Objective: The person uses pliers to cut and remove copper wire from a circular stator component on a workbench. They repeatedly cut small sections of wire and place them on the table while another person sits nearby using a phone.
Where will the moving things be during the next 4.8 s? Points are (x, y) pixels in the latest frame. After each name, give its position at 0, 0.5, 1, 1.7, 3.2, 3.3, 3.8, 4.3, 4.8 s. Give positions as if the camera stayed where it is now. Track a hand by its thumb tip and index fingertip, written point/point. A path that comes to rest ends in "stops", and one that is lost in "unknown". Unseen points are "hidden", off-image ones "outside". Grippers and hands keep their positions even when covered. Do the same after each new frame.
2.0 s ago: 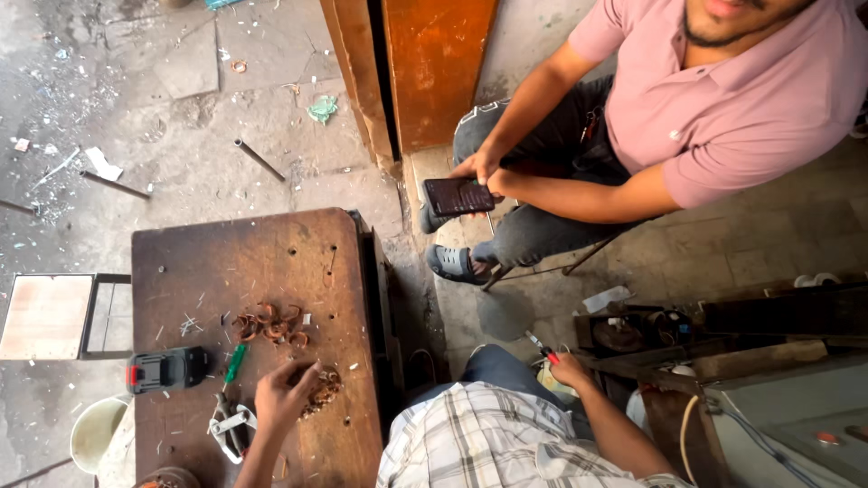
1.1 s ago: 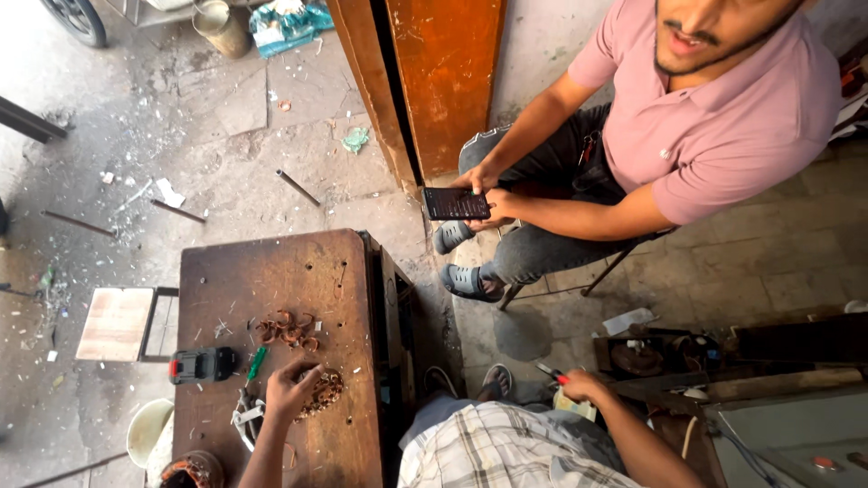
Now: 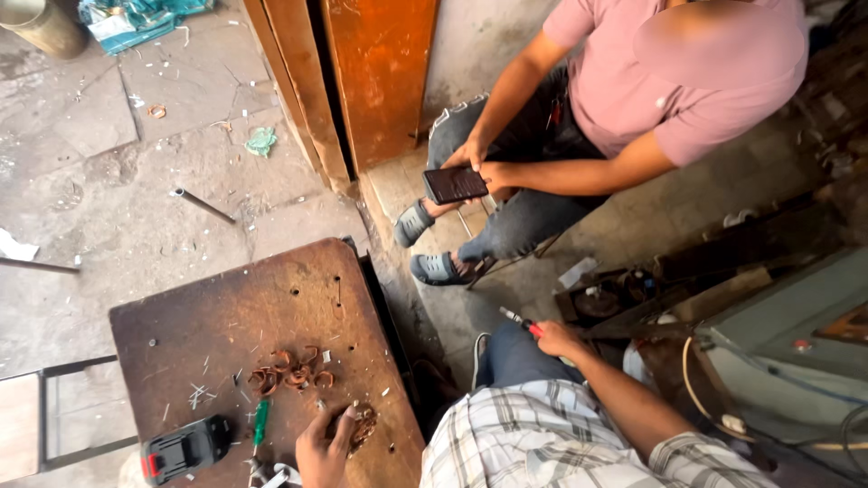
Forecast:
red-handled pliers: (529, 325) (533, 336) (534, 346) (536, 342) (372, 379) (374, 379) (366, 374) (369, 372) (379, 395)
round stator with shaft and copper windings: (355, 426) (334, 440) (336, 455) (326, 437) (353, 411) (348, 406) (336, 415) (337, 409) (337, 428)
left hand: (350, 415)/(346, 412) (329, 425)/(326, 418) (320, 447)/(320, 437) (303, 428)/(303, 418) (348, 394)/(348, 397) (342, 391)/(343, 391) (325, 402)/(322, 399) (330, 395)/(330, 397) (332, 405)/(334, 405)
right hand: (537, 337)/(532, 337) (544, 343)/(542, 342) (539, 352)/(537, 353) (544, 349)/(541, 346) (385, 381)/(383, 374) (390, 379)/(386, 371) (408, 366)/(400, 358) (411, 361)/(405, 356) (430, 386)/(421, 395)

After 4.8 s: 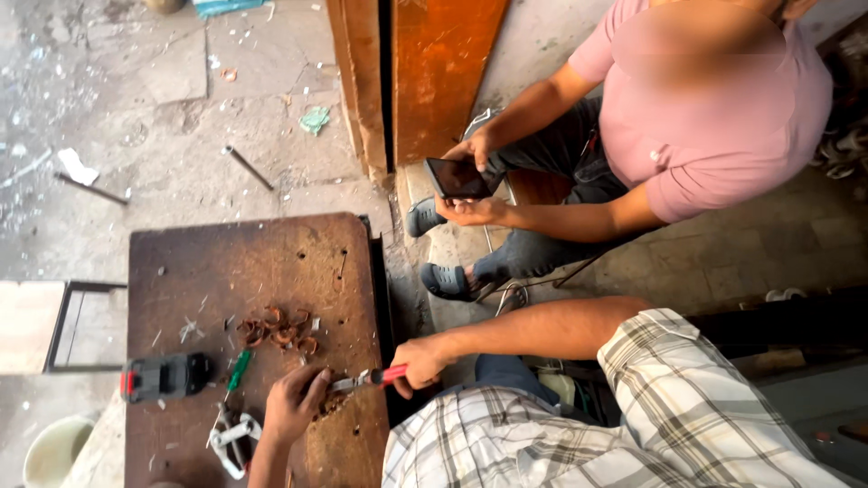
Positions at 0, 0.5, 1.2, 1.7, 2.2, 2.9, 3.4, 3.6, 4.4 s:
red-handled pliers: (373, 378) (384, 368) (370, 333) (389, 362) (365, 365) (368, 371) (381, 379) (374, 383) (390, 357)
round stator with shaft and copper windings: (325, 397) (330, 386) (340, 394) (341, 389) (336, 388) (343, 397) (343, 396) (332, 398) (340, 388)
left hand: (327, 373)/(329, 375) (330, 371)/(336, 376) (337, 376)/(339, 370) (342, 367)/(343, 366) (337, 371)/(341, 370) (337, 381)/(338, 378) (340, 376)/(340, 375) (337, 374)/(336, 372) (332, 367)/(334, 358)
right hand: (425, 383)/(414, 390) (414, 364)/(407, 368) (407, 326)/(393, 313) (429, 359)/(414, 351) (398, 381)/(397, 374) (401, 363)/(408, 360) (432, 374)/(417, 371) (426, 384)/(415, 393) (434, 347)/(423, 346)

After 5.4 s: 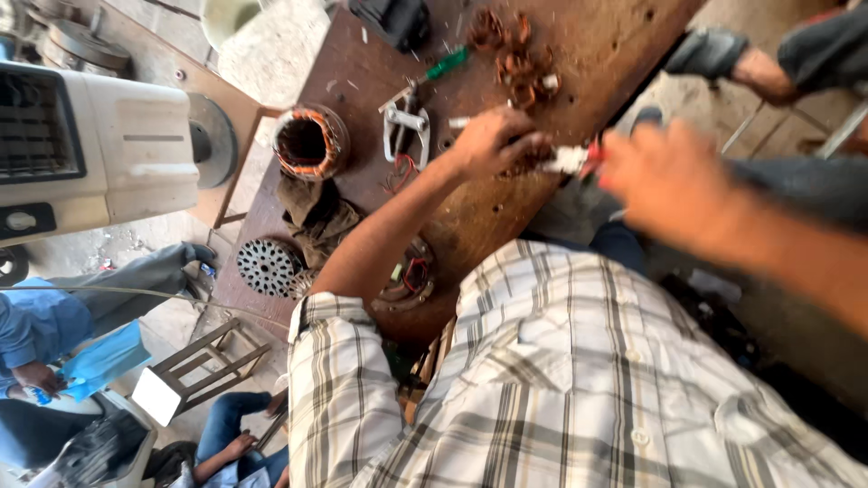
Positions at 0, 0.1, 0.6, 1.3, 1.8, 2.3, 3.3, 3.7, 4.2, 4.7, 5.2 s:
red-handled pliers: (591, 161) (588, 168) (596, 159) (600, 67) (623, 46) (658, 71) stops
round stator with shaft and copper windings: (519, 156) (521, 159) (513, 151) (504, 145) (507, 185) (489, 161) (476, 118) stops
left hand: (539, 140)/(536, 141) (537, 141)/(537, 138) (532, 135)/(527, 134) (517, 169)/(503, 134) (528, 208)/(521, 185) (528, 205)/(511, 191) (513, 214)/(508, 208) (501, 241)/(487, 239) (516, 159)/(504, 158) (486, 92)/(483, 102) (634, 214)/(629, 223)
right hand: (623, 182)/(608, 169) (616, 196)/(610, 187) (642, 193)/(624, 173) (626, 92)/(630, 58) (601, 110)/(613, 65) (488, 164)/(494, 146) (630, 190)/(629, 185) (682, 190)/(680, 186) (680, 227)/(683, 222) (676, 235)/(678, 227) (642, 208)/(638, 216)

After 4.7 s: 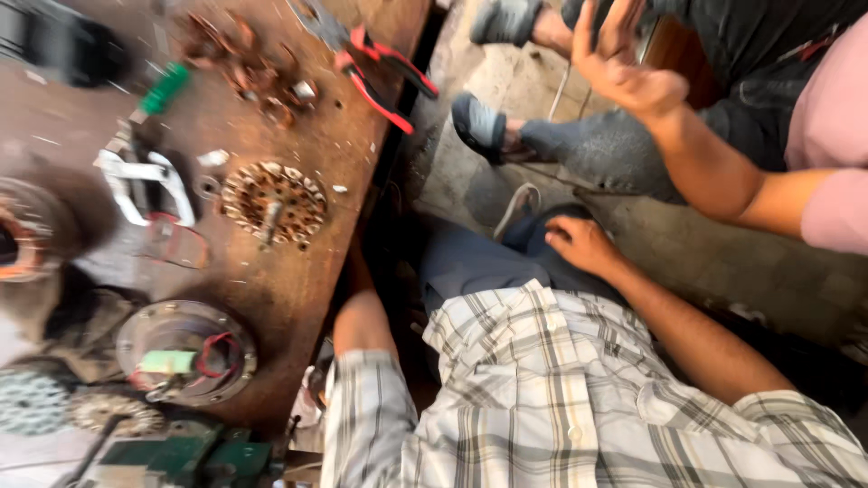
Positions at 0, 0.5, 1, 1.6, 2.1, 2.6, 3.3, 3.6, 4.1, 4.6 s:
round stator with shaft and copper windings: (274, 205) (274, 205) (274, 205) (328, 243) (353, 197) (352, 202) (350, 201) (350, 209) stops
dark-handled metal snips: hidden (506, 223) (510, 220) (489, 241) (449, 261) (448, 259) (448, 262) (437, 260) (435, 263) (445, 264)
left hand: (314, 155)/(316, 164) (503, 240)/(504, 246) (368, 313)/(335, 309) (357, 266)/(295, 216) (389, 246)/(330, 176) (369, 255)/(332, 172) (365, 251)/(331, 168) (351, 256)/(331, 169) stops
right hand: (551, 242)/(550, 230) (508, 232)/(510, 233) (517, 253)/(518, 219) (485, 275)/(498, 240) (477, 306)/(467, 285) (485, 299)/(474, 283) (486, 294)/(473, 275) (484, 298)/(462, 249) (473, 297)/(462, 287) (485, 299)/(463, 272)

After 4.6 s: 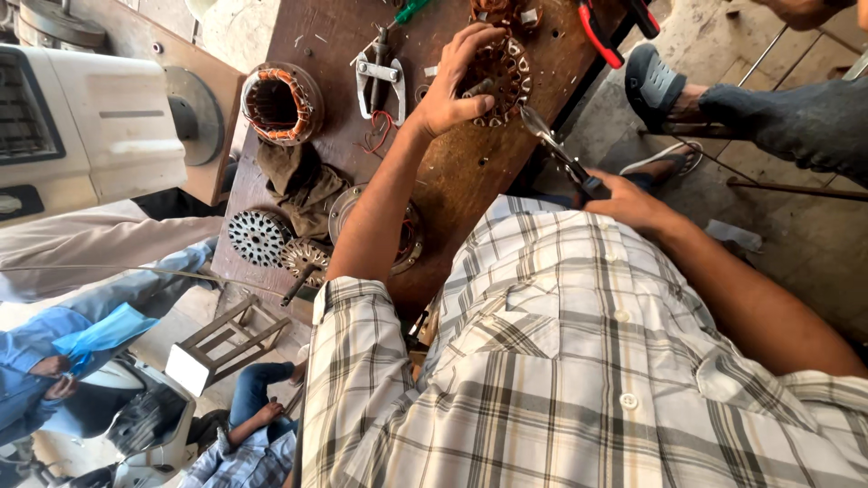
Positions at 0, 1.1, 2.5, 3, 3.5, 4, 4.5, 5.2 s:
red-handled pliers: (610, 20) (610, 20) (610, 20) (610, 20) (624, 23) (614, 84) (585, 87) (590, 66)
round stator with shaft and copper windings: (496, 81) (494, 81) (482, 89) (471, 112) (482, 134) (495, 101) (485, 97) (500, 93)
dark-handled metal snips: (564, 157) (553, 150) outside outside stops
left hand: (490, 109)/(496, 33) (492, 110)/(499, 33) (475, 113)/(470, 90) (453, 125)/(455, 113) (453, 81)/(472, 100) (461, 74)/(476, 61) (484, 65)/(494, 54) (504, 58)/(503, 60)
right hand: (586, 209)/(571, 184) (582, 197)/(571, 175) outside (506, 26)/outside (577, 63)/(600, 9) (631, 131)/(614, 95) (618, 111)/(594, 87) (617, 86)/(620, 59)

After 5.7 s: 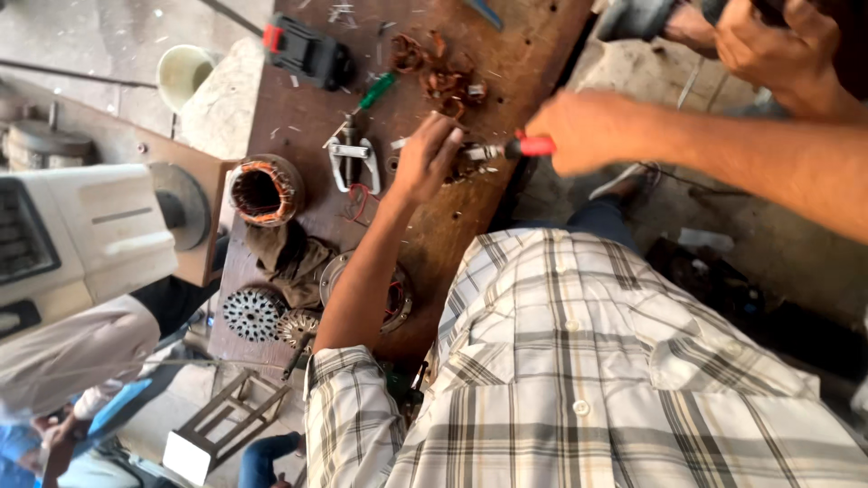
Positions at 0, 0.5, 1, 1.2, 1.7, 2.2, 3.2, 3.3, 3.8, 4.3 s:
red-handled pliers: (515, 148) (513, 139) (515, 76) (516, 56) (555, 135) (535, 149) (499, 175) (503, 174) (500, 168) (507, 175)
round stator with shaft and copper windings: (458, 159) (446, 157) (451, 149) (450, 150) (463, 152) (462, 150) (460, 134) (461, 139) (457, 137) (433, 160)
left hand: (457, 129)/(457, 129) (448, 133)/(449, 133) (434, 126)/(444, 121) (438, 124)/(448, 116) (467, 129)/(465, 128) (470, 124)/(462, 125) (473, 112)/(460, 115) (468, 113)/(456, 114) (470, 110)/(451, 111) (404, 108)/(415, 141)
right hand: (566, 153)/(549, 147) (544, 134)/(547, 129) (553, 80)/(550, 68) (558, 65)/(548, 32) (593, 171)/(576, 145) (572, 174)/(553, 150) (535, 215)/(498, 195) (535, 215)/(494, 194) (537, 220)/(514, 208) (518, 198)/(503, 188)

